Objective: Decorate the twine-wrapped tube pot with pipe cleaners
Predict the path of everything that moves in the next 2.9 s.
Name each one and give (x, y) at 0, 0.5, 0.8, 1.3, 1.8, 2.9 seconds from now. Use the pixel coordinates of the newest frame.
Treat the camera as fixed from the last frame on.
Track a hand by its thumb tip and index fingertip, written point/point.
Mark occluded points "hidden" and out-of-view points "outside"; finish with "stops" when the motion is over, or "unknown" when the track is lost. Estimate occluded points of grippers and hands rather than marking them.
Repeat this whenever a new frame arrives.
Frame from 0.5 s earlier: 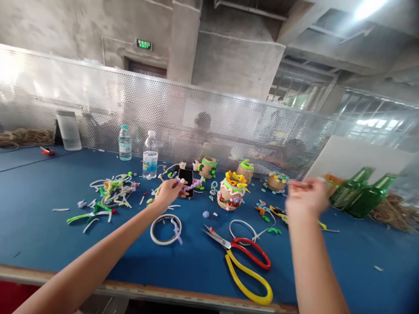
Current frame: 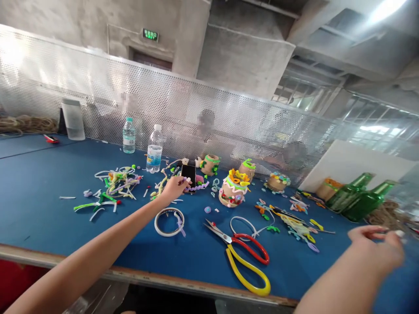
twisted purple pipe cleaner: (198, 187) (203, 189) (203, 194) (200, 186) (188, 180) (174, 165)
left hand: (191, 180)/(192, 185) (193, 181)/(192, 189) (198, 185)/(194, 195) (187, 175)/(185, 180) (173, 160)/(169, 168) (164, 151)/(167, 157)

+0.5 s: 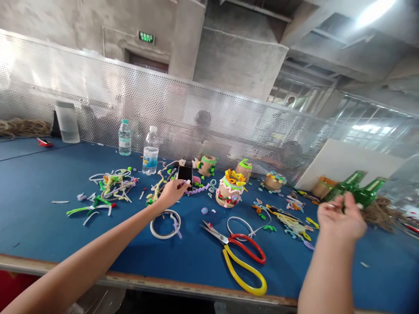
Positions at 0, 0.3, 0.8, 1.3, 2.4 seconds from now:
twisted purple pipe cleaner: (199, 189) (199, 195) (196, 187) (184, 180) (170, 166)
left hand: (189, 182)/(188, 190) (194, 186)/(190, 196) (182, 176)/(181, 181) (168, 161)/(165, 169) (159, 152)/(162, 159)
right hand: (346, 205)/(342, 193) (205, 198)/(203, 191) (208, 195)/(208, 203) (207, 197)/(207, 203) (168, 177)/(166, 176)

